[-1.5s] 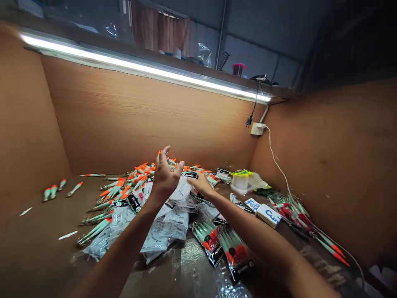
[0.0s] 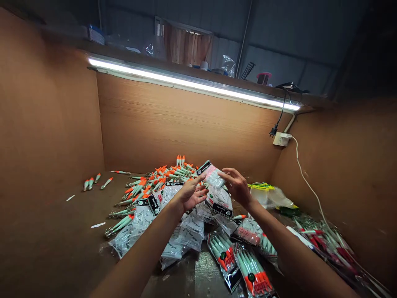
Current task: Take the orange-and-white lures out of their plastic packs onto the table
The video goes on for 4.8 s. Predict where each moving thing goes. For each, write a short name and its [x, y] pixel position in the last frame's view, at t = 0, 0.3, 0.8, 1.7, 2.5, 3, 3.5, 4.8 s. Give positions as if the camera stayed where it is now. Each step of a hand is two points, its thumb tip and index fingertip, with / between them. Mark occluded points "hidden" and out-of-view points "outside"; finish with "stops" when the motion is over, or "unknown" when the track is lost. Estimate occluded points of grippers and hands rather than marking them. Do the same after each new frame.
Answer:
clear lure pack with black header: [210, 175] [205, 174] [209, 170] [214, 164] hidden hidden hidden hidden
clear lure pack with black header: hidden hidden hidden hidden hidden hidden [209, 170] [195, 175]
right hand: [227, 180]/[219, 174] [220, 178]/[217, 177] [227, 174]/[224, 176] [224, 150]/[223, 150] [233, 176]/[234, 177] [237, 184]/[239, 182] [209, 174]/[212, 172] [203, 193]/[199, 194]

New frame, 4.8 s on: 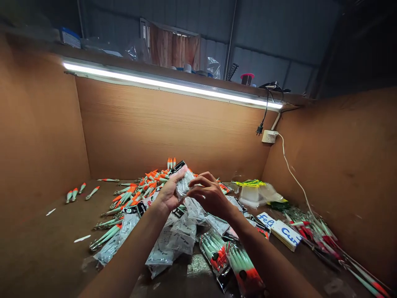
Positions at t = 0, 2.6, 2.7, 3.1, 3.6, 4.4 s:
clear lure pack with black header: [183, 179] [194, 172] [195, 178] [247, 198] hidden hidden
clear lure pack with black header: [238, 230] [238, 230] [238, 230] [238, 230] [238, 230] [211, 192]
right hand: [191, 196]/[188, 197] [200, 169]/[197, 169] [206, 173]/[202, 171] [250, 196]/[251, 200] [246, 220]/[245, 222] [215, 185]/[218, 188]

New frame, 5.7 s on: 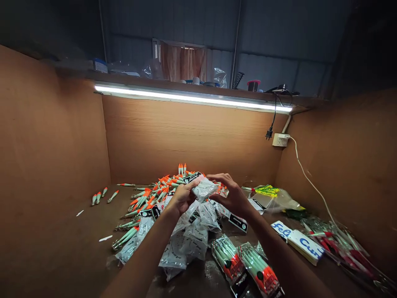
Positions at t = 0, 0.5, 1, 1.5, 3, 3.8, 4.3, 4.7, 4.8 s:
clear lure pack with black header: [203, 187] [199, 177] [211, 159] [210, 162] hidden hidden hidden hidden hidden
orange-and-white lure: hidden hidden hidden hidden [242, 172] [212, 180] stops
left hand: [199, 183]/[199, 183] [198, 177]/[197, 179] [189, 175]/[180, 161] [193, 177]/[182, 163] [182, 167]/[179, 170] [180, 167]/[184, 167] unknown
right hand: [210, 196]/[209, 186] [217, 176]/[223, 158] [214, 155]/[215, 160] [215, 158]/[214, 162] [243, 175]/[242, 177] [218, 183]/[216, 185] [219, 182]/[218, 181] [220, 177]/[218, 185] [219, 178]/[217, 184]

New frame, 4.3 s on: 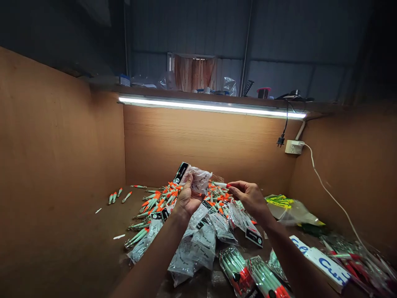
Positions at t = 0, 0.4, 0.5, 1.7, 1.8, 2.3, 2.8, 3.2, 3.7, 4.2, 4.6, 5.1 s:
clear lure pack with black header: [193, 177] [193, 178] [193, 178] [200, 177] [201, 177] [208, 183] [220, 185] [216, 209] [220, 206] [218, 211] [206, 191] [114, 227]
right hand: [228, 188]/[227, 187] [229, 183]/[227, 192] [229, 184]/[226, 190] [225, 187]/[226, 189] [225, 187]/[226, 186] [225, 188]/[221, 186] [238, 180]/[246, 165] [227, 191]/[226, 177] [227, 190]/[222, 189] [224, 194]/[226, 184] [240, 178]/[240, 168] [247, 215]/[239, 196]

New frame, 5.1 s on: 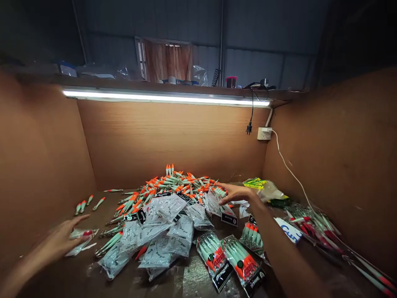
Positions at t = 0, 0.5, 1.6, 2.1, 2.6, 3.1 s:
clear lure pack with black header: [81, 240] [57, 250] stops
bunch of empty plastic packs: [167, 232] [167, 232] [147, 226] [181, 188] [197, 205] [201, 206]
small stack of empty plastic packs: hidden hidden [109, 266] [129, 245] [131, 236] [126, 244]
left hand: [90, 226]/[93, 217] [146, 260]/[153, 209] [168, 234]/[173, 225] [131, 257]/[127, 231] [129, 253]/[142, 236] [116, 271]/[120, 241]
right hand: [220, 202]/[215, 186] [219, 209]/[210, 195] [172, 225]/[162, 220] [200, 181]/[199, 176] [212, 188]/[216, 186] [215, 191]/[219, 188]

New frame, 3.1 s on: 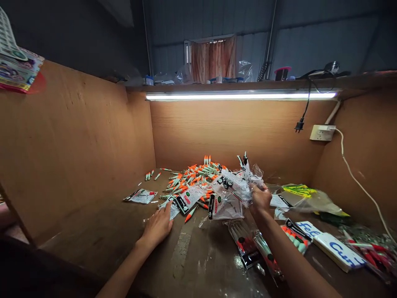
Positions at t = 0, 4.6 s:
bunch of empty plastic packs: [236, 192] [232, 266]
left hand: [170, 219]/[172, 202] [214, 260]/[216, 247]
right hand: [250, 183]/[254, 182] [240, 205]/[239, 202]

